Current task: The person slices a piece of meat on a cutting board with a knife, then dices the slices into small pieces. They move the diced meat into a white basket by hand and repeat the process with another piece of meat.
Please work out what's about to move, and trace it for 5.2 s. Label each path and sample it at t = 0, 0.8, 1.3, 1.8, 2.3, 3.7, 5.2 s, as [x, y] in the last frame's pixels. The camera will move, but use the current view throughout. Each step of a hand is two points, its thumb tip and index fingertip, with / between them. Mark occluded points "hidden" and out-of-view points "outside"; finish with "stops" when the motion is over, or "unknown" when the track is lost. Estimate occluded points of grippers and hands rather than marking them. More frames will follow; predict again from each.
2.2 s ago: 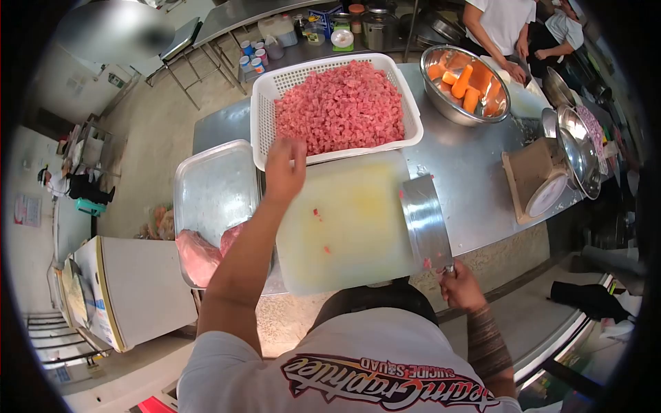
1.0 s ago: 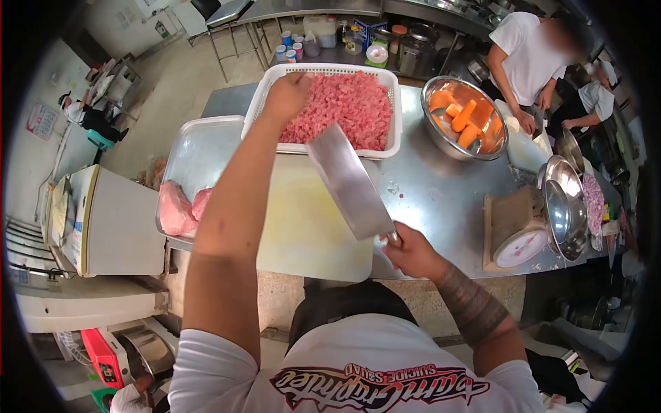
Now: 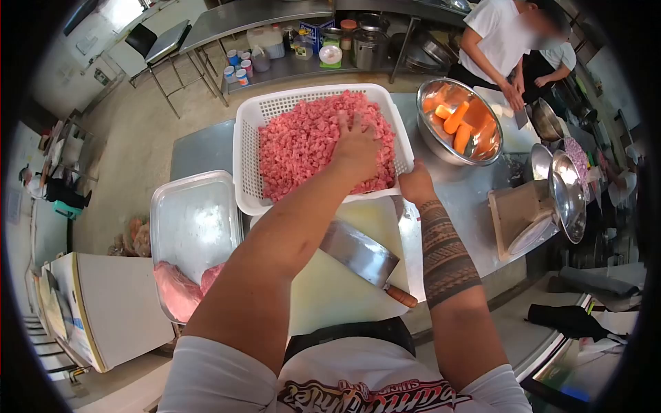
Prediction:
left hand: [371, 165]/[376, 146] [373, 162]/[377, 128] [298, 162]/[306, 132] [275, 202]/[285, 172] [347, 163]/[359, 146] [255, 154]/[264, 143] [279, 316]/[272, 307]
right hand: [404, 175]/[414, 162] [404, 176]/[415, 165] [404, 175]/[414, 163] [404, 175]/[416, 163] [404, 175]/[415, 162] [410, 185]/[410, 184] [394, 303]/[389, 284]

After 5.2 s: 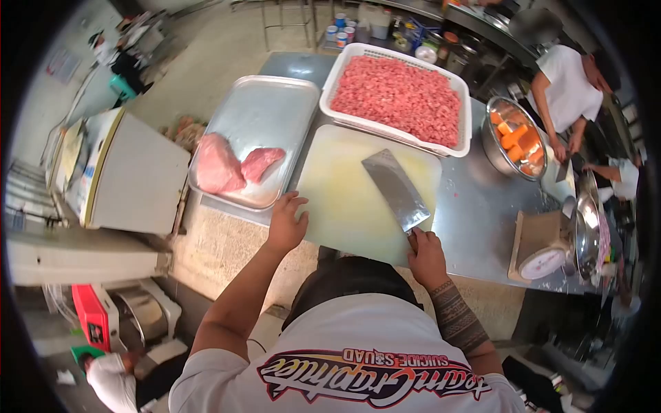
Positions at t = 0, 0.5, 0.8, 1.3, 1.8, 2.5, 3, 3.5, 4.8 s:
steel cleaver with wooden handle: [398, 193] [405, 198] [404, 202] [407, 199] [401, 224] [402, 218] [379, 194] [390, 199] [404, 207]
smaller piece of raw meat: [261, 163] [267, 158] [271, 153] [368, 209] [370, 209] [376, 210] [374, 205] [375, 203] [364, 203]
left hand: [305, 213]/[304, 200] [267, 173]/[258, 142] [268, 163]/[267, 152] [352, 210]/[380, 198] [362, 226]/[368, 198] [368, 220]/[371, 190] [365, 220]/[366, 191] [367, 217]/[366, 189] [349, 221]/[347, 205]
right hand: [413, 248]/[416, 228] [409, 247]/[412, 231] [407, 254]/[411, 240] [412, 245]/[420, 239] [405, 283]/[411, 266] [426, 269]/[432, 261] [410, 241]/[411, 230] [427, 252]/[429, 240] [422, 266]/[426, 257]

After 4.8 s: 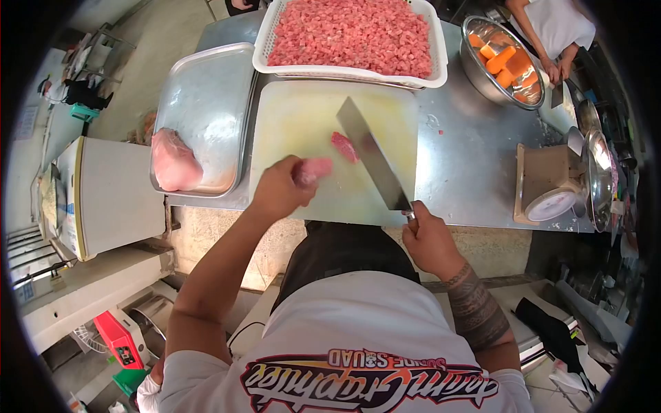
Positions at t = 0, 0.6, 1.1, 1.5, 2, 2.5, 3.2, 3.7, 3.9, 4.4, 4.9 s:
steel cleaver with wooden handle: [376, 158] [336, 170] [379, 147] [399, 152] [396, 153] [397, 151] [388, 156] [369, 165] [369, 164] [345, 143] [352, 152]
smaller piece of raw meat: [311, 170] [300, 171] [283, 149] [287, 159] stops
bunch of raw meat slices: [344, 147] [344, 147] [344, 147] [344, 147] [349, 148] [353, 150] [349, 162] [351, 162] stops
left hand: [311, 188]/[306, 170] [304, 170]/[305, 162] [297, 155]/[279, 139] [325, 162]/[314, 150] [337, 135]/[346, 120] [340, 145]/[355, 140] [335, 178]/[341, 160] [341, 170]/[341, 149] [346, 169]/[344, 155] [344, 169]/[338, 155] [341, 163]/[337, 157]
right hand: [406, 228]/[411, 216] [377, 226]/[379, 215] [405, 219]/[409, 202] [413, 219]/[420, 204] [411, 218]/[418, 206] [407, 216]/[415, 207] [405, 222]/[413, 213] [408, 220]/[413, 209] [401, 224]/[409, 215] [383, 198]/[389, 189] [394, 209]/[398, 200]

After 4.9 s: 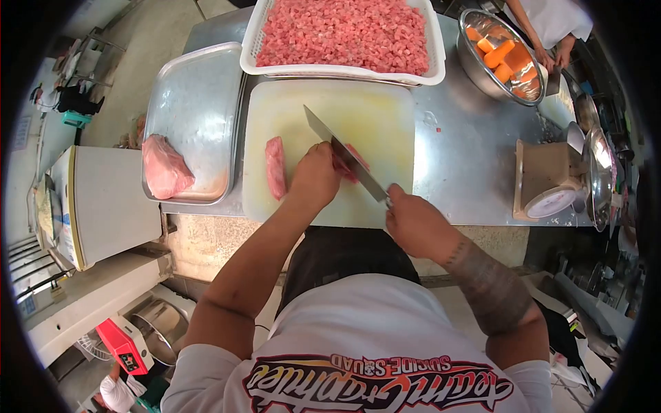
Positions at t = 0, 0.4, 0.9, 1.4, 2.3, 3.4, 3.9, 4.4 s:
steel cleaver with wooden handle: [347, 156] [325, 136] [348, 149] [312, 165] [397, 169] [381, 152] [349, 131] [349, 141]
left hand: [335, 166]/[332, 160] [338, 175]/[329, 154] [311, 155]/[310, 134] [344, 153]/[352, 155] [350, 177]/[352, 155] [353, 159]/[350, 150] [356, 158]/[350, 152] [342, 165]/[344, 153]
right hand: [392, 214]/[395, 204] [371, 197]/[372, 182] [394, 210]/[398, 199] [360, 211]/[359, 206] [410, 227]/[418, 221] [419, 209]/[409, 158] [390, 181]/[370, 135] [388, 194]/[368, 146]

